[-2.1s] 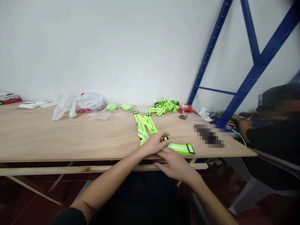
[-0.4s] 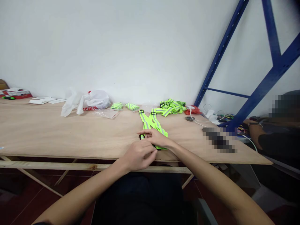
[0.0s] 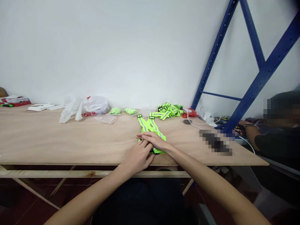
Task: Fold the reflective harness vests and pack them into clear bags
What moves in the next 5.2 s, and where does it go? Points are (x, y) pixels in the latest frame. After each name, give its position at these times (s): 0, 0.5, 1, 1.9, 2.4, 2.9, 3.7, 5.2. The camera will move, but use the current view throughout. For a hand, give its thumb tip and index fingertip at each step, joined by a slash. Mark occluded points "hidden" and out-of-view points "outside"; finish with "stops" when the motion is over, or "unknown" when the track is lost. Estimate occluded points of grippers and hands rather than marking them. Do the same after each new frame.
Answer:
neon yellow reflective harness vest: (152, 133) (152, 131) (151, 132) (153, 136) (153, 135) (152, 136) (150, 140) (150, 144)
left hand: (152, 153)/(153, 147) (157, 156)/(154, 140) (156, 153)/(154, 144) (152, 151)/(151, 149) (152, 152)/(151, 149) (152, 153)/(151, 152) (153, 160)/(148, 157) (148, 164)/(152, 162)
right hand: (141, 137)/(136, 136) (144, 133)/(140, 133) (147, 140)/(142, 141) (156, 151)/(156, 147) (157, 151)/(153, 144) (159, 158)/(157, 141) (160, 157)/(152, 152) (158, 164)/(151, 157)

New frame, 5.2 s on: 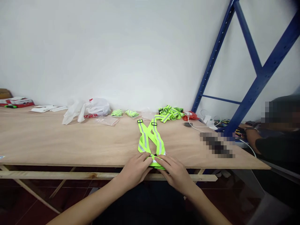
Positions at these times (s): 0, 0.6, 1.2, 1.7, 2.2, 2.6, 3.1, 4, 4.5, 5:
neon yellow reflective harness vest: (152, 146) (150, 139) (152, 139) (152, 139) (152, 142) (152, 146) (152, 146) (152, 147) (151, 144) (153, 138)
left hand: (150, 166)/(153, 165) (154, 147)/(154, 146) (152, 140)/(150, 140) (150, 142)/(149, 144) (152, 147)/(153, 146) (153, 160)/(154, 150) (154, 163)/(152, 155) (151, 167)/(151, 158) (150, 162)/(151, 156) (151, 141)/(147, 146)
right hand: (160, 167)/(152, 159) (158, 147)/(153, 143) (156, 142)/(153, 138) (158, 146)/(154, 140) (157, 159)/(154, 142) (159, 167)/(155, 152) (160, 166)/(155, 153) (161, 165)/(155, 153) (161, 163)/(156, 152) (159, 148)/(156, 141)

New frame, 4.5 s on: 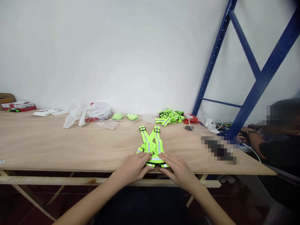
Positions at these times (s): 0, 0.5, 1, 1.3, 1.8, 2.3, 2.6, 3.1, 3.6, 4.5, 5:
neon yellow reflective harness vest: (152, 149) (154, 143) (154, 144) (153, 142) (153, 144) (154, 154) (154, 153) (154, 154) (156, 154) (154, 159) (154, 151)
left hand: (151, 168)/(152, 161) (152, 146)/(148, 151) (151, 139)/(149, 140) (152, 139)/(150, 141) (155, 141)/(149, 145) (152, 160)/(154, 158) (151, 154)/(153, 157) (149, 155)/(150, 156) (155, 164)/(150, 163) (150, 176)/(152, 163) (153, 155)/(150, 155)
right hand: (162, 169)/(157, 157) (160, 153)/(157, 146) (159, 144)/(156, 140) (159, 144)/(157, 140) (155, 157)/(155, 146) (152, 167)/(157, 159) (151, 166)/(157, 159) (159, 157)/(157, 153) (168, 163)/(164, 154) (158, 176)/(156, 158) (158, 158)/(156, 156)

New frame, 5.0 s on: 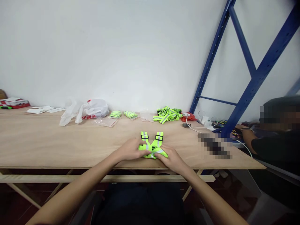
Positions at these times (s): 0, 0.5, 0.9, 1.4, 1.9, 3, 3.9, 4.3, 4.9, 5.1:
neon yellow reflective harness vest: (152, 147) (152, 145) (152, 145) (152, 153) (151, 145) (152, 143) (155, 142) (154, 141) (155, 134) (156, 132)
left hand: (151, 151)/(148, 151) (150, 143)/(145, 139) (153, 151)/(146, 146) (150, 161)/(147, 158) (150, 138)/(147, 138) (153, 140)/(152, 138) (149, 136)/(153, 131) (148, 134)/(152, 130) (147, 132)/(146, 124) (147, 136)/(146, 128)
right hand: (155, 153)/(153, 152) (154, 144)/(155, 139) (155, 152)/(154, 143) (158, 161)/(155, 155) (156, 139)/(156, 139) (154, 138)/(152, 136) (152, 134)/(152, 132) (150, 137)/(150, 132) (157, 130)/(160, 127) (158, 129)/(161, 125)

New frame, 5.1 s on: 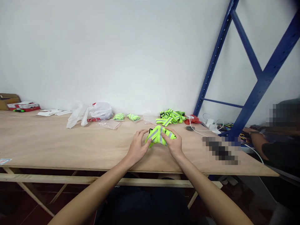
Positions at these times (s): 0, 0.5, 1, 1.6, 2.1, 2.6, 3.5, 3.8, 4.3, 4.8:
neon yellow reflective harness vest: (159, 135) (160, 139) (159, 144) (159, 146) (158, 146) (157, 136) (165, 132) (164, 133) (166, 132) (167, 132)
clear plastic zip bag: (110, 124) (110, 124) (110, 124) (110, 124) (110, 124) (110, 124) (136, 136) (136, 136) (142, 131) (152, 132)
left hand: (150, 138)/(149, 130) (149, 134)/(152, 137) (153, 132)/(154, 134) (159, 138)/(157, 137) (156, 136)/(156, 138) (143, 120)/(146, 117) (132, 135)/(133, 127) (127, 130)/(121, 133) (133, 129)/(128, 131) (144, 132)/(139, 134)
right hand: (161, 132)/(164, 128) (160, 136)/(162, 131) (157, 142)/(158, 137) (157, 143)/(159, 138) (156, 146)/(154, 135) (156, 136)/(157, 130) (163, 131)/(164, 127) (163, 131)/(164, 127) (165, 130)/(165, 127) (166, 129)/(166, 126)

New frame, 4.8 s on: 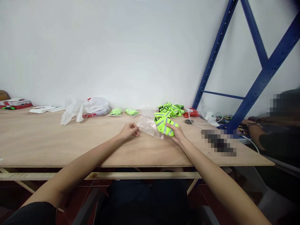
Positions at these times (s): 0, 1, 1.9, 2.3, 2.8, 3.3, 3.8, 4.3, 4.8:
neon yellow reflective harness vest: (166, 126) (164, 128) (171, 127) (176, 130) (182, 144) (177, 156) (172, 157) (176, 150) (178, 137)
clear plastic zip bag: (150, 128) (149, 133) (142, 138) (143, 138) (142, 142) (149, 146) (152, 152) (158, 146) (164, 144)
left hand: (142, 127)/(137, 129) (138, 122)/(138, 127) (143, 148)/(150, 129) (153, 150)/(158, 127) (154, 153)/(159, 128) (160, 160)/(173, 133) (165, 169)/(178, 138) (169, 160)/(176, 142) (179, 147)/(177, 140)
right hand: (165, 124)/(165, 121) (164, 127)/(163, 123) (171, 125)/(169, 120) (175, 129)/(175, 123) (182, 147)/(179, 139) (178, 159)/(169, 152) (171, 159)/(165, 154) (174, 150)/(174, 143) (176, 133)/(181, 126)

